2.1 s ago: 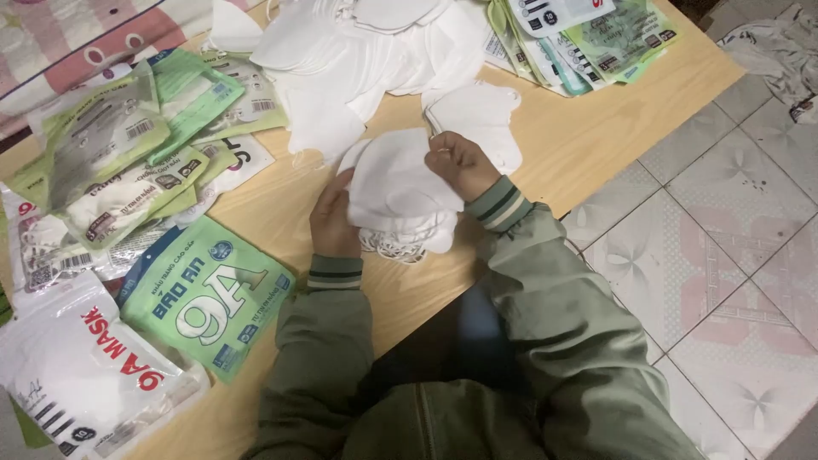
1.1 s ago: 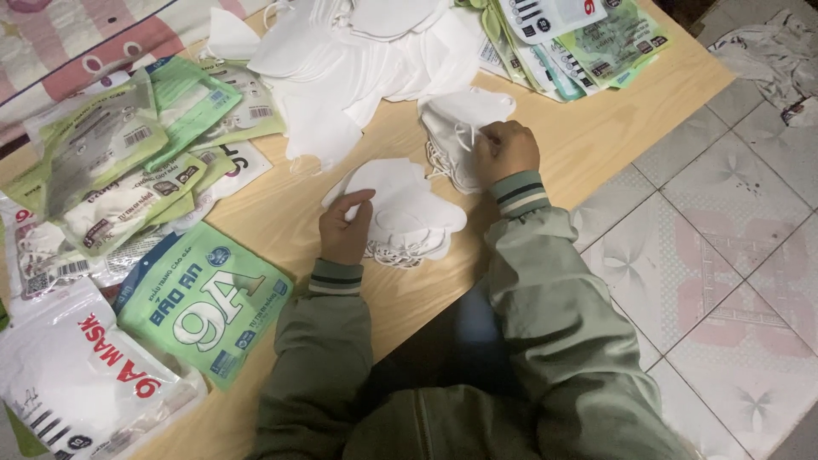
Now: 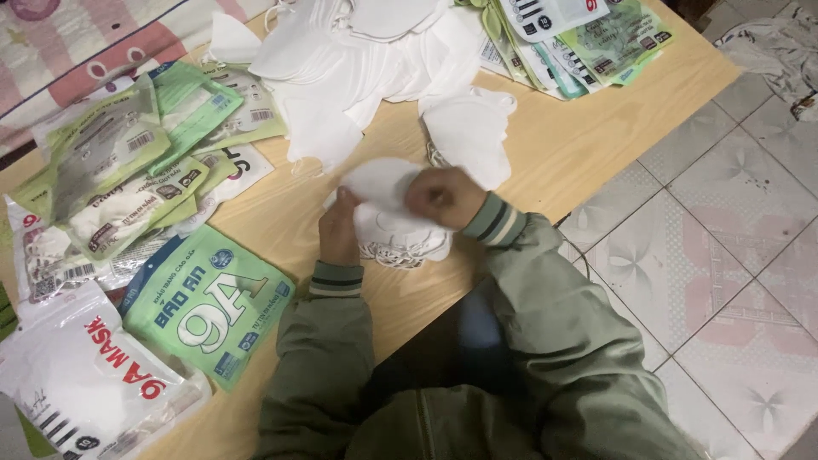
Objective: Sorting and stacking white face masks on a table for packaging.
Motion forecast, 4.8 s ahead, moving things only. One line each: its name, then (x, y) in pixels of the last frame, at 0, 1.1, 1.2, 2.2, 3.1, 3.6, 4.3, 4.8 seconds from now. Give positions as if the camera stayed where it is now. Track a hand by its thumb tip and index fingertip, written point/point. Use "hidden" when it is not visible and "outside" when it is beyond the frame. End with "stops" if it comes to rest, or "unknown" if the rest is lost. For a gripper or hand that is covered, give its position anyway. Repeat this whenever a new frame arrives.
white face mask: (469, 130) (381, 192) (379, 197) (401, 202) hidden hidden hidden hidden
white face mask: hidden (468, 128) (468, 128) (461, 124) (402, 191) (399, 193) hidden hidden
white face mask: hidden hidden hidden hidden (456, 106) (461, 117) (387, 199) (393, 201)
left hand: (346, 186)/(370, 193) (349, 187)/(364, 184) (364, 190)/(354, 182) (372, 201)/(371, 190) (360, 190)/(356, 176) (363, 193)/(336, 162) (350, 190)/(348, 189) (349, 193)/(347, 190)
right hand: (409, 200)/(402, 195) (404, 204)/(395, 203) (404, 207)/(396, 206) (491, 129)/(503, 99) (462, 113)/(452, 118) (502, 109)/(498, 91) (396, 160)/(393, 156) (469, 115)/(487, 83)

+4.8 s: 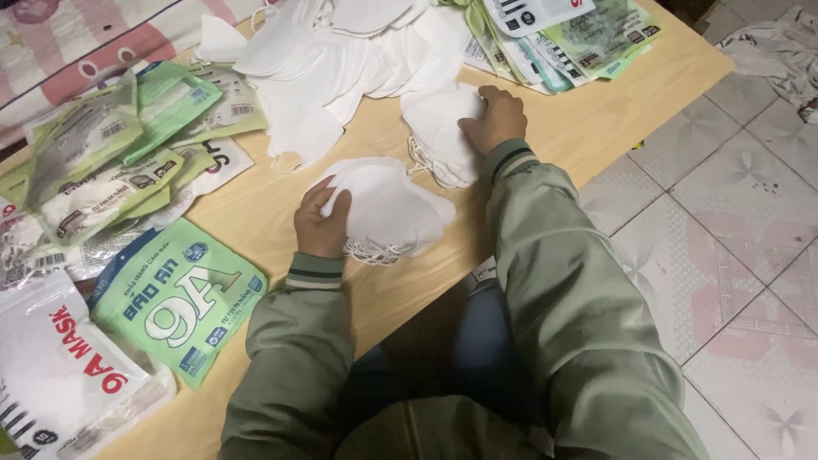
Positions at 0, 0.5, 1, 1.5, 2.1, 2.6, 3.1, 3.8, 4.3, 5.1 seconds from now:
white face mask: (444, 121) (430, 106) (384, 197) (390, 200) hidden hidden hidden hidden hidden hidden
white face mask: hidden hidden (454, 106) (444, 124) (384, 179) (390, 199) (390, 199) (390, 199) hidden hidden
white face mask: hidden hidden hidden hidden (446, 113) (446, 113) (441, 119) (444, 98) (370, 165) (369, 170)
left hand: (346, 195)/(344, 192) (348, 193)/(352, 190) (348, 195)/(338, 184) (352, 194)/(331, 172) (332, 178)/(347, 183) (355, 196)/(341, 181) (359, 193)/(351, 177) (352, 190)/(355, 182) (339, 180)/(348, 172) (321, 172)/(332, 170)
right hand: (465, 121)/(482, 90) (461, 72)/(465, 74) (404, 128)/(410, 124) (474, 109)/(479, 98) (399, 139)/(401, 130) (462, 123)/(484, 96) (471, 122)/(486, 93) (485, 79)/(500, 58) (413, 131)/(417, 126) (404, 138)/(408, 142)

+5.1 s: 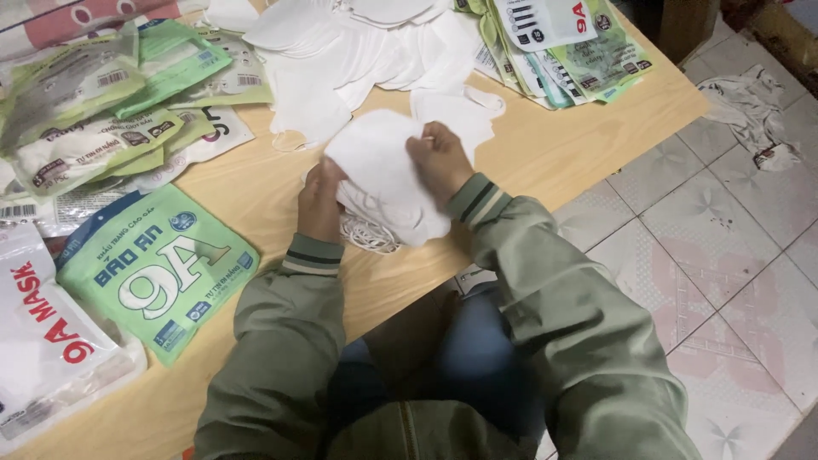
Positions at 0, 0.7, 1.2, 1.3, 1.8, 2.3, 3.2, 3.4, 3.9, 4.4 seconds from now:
white face mask: (455, 111) (448, 126) (457, 85) (436, 105) (383, 188) (388, 187) hidden hidden hidden hidden
white face mask: hidden hidden hidden hidden (445, 113) (447, 86) (385, 187) (385, 187) (385, 187) hidden
white face mask: hidden hidden hidden hidden hidden (431, 116) (443, 111) (452, 114) (426, 128) (317, 148)
left hand: (329, 160)/(336, 161) (337, 173)/(327, 154) (358, 185)/(357, 164) (357, 176)/(359, 165) (354, 176)/(343, 163) (358, 178)/(357, 169) (359, 189)/(345, 156) (358, 186)/(355, 165) (338, 165)/(360, 166) (305, 164)/(289, 161)
right hand: (412, 138)/(415, 142) (473, 131)/(487, 119) (502, 73)/(499, 76) (470, 87)/(469, 93) (443, 148)/(458, 124) (465, 114)/(465, 107) (448, 145)/(452, 125) (454, 138)/(454, 134) (457, 99)/(450, 85) (373, 186)/(385, 133)

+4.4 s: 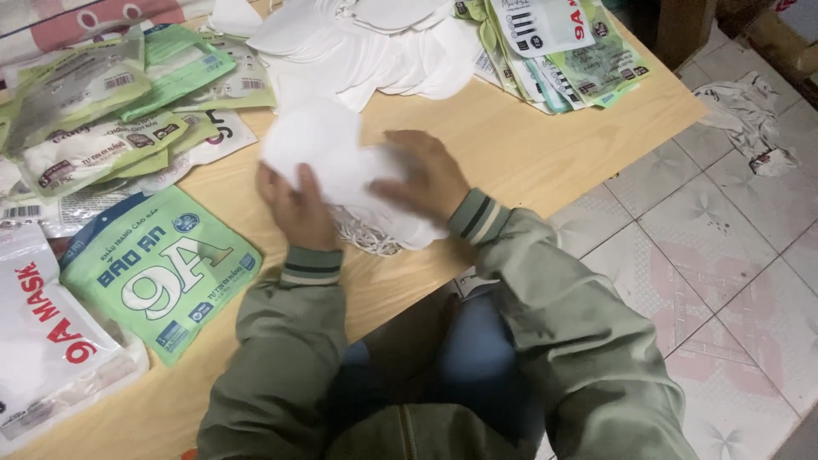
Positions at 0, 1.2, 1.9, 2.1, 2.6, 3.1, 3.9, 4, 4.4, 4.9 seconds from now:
stack of white face masks: (387, 204) (420, 127) (408, 122) stops
white face mask: (320, 151) (363, 195) (366, 195) (366, 195) hidden hidden hidden hidden hidden hidden
white face mask: hidden (446, 108) (449, 108) (446, 108) (364, 172) (376, 186) hidden hidden hidden hidden
white face mask: hidden hidden hidden hidden (458, 118) (449, 106) (373, 193) (378, 199) (378, 199) hidden
white face mask: hidden hidden hidden hidden hidden hidden hidden hidden (456, 109) (366, 188)
left hand: (307, 167)/(291, 163) (338, 195)/(324, 156) (342, 171)/(346, 167) (340, 170)/(344, 167) (344, 172)/(342, 167) (345, 171)/(338, 164) (346, 177)/(326, 155) (349, 178)/(347, 167) (349, 180)/(349, 168) (335, 157)/(345, 157)
right hand: (375, 188)/(386, 137) (455, 142)/(456, 117) (454, 151)/(448, 129) (454, 134)/(450, 125) (359, 215)/(352, 202) (465, 131)/(462, 122) (399, 132)/(397, 112) (438, 120)/(436, 104) (468, 120)/(467, 114) (373, 188)/(370, 177)

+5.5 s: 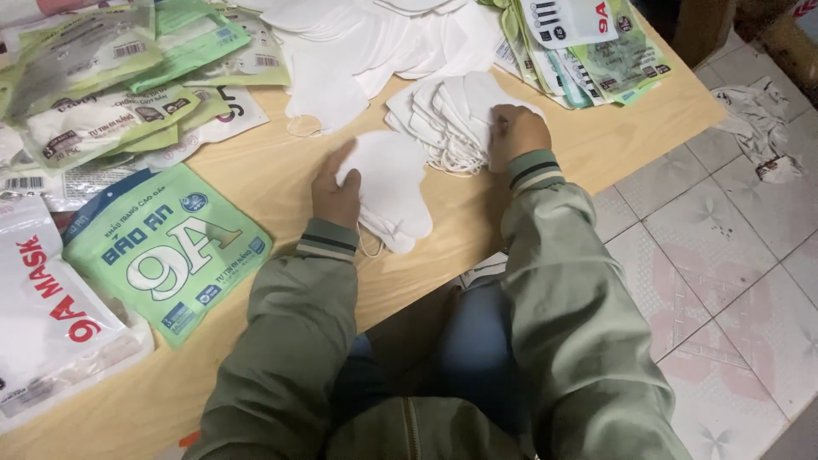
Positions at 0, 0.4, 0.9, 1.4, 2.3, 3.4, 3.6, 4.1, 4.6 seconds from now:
white face mask: (483, 102) (469, 99) (369, 152) (384, 177) hidden hidden hidden hidden hidden
white face mask: hidden hidden (486, 116) (472, 108) (375, 173) (388, 182) (388, 182) hidden hidden
white face mask: hidden hidden hidden hidden (485, 116) (469, 106) (429, 123) (382, 172) (390, 175)
left hand: (354, 172)/(349, 139) (351, 173)/(356, 154) (356, 162)/(351, 156) (349, 175)/(348, 151) (356, 156)/(350, 155) (354, 172)/(351, 150) (352, 157)/(349, 150) (354, 172)/(332, 145) (356, 174)/(352, 151)
right hand: (496, 129)/(493, 114) (501, 103)/(500, 99) (361, 194)/(362, 191) (491, 142)/(487, 127) (389, 199)/(383, 188) (497, 119)/(494, 111) (456, 131)/(453, 119) (436, 163)/(428, 152) (486, 124)/(482, 119)

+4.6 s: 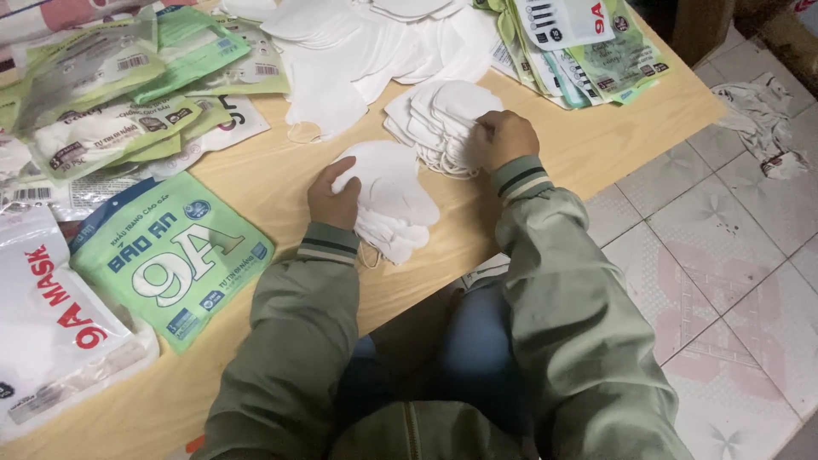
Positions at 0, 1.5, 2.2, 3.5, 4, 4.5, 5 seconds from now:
white face mask: (465, 106) (384, 175) hidden hidden hidden hidden hidden
white face mask: hidden (462, 106) (384, 164) hidden hidden hidden hidden
white face mask: hidden hidden (478, 117) (384, 166) (394, 181) (394, 181) hidden
white face mask: hidden hidden hidden (469, 109) (469, 109) (456, 109) (381, 162)
left hand: (355, 180)/(351, 157) (341, 170)/(333, 158) (336, 147)/(350, 155) (346, 150)/(351, 154) (352, 177)/(347, 154) (354, 177)/(354, 159) (355, 154)/(356, 163)
right hand: (483, 127)/(480, 122) (480, 141)/(478, 117) (400, 169)/(400, 152) (397, 170)/(390, 161) (457, 146)/(461, 114) (464, 139)/(473, 118) (377, 183)/(380, 172)

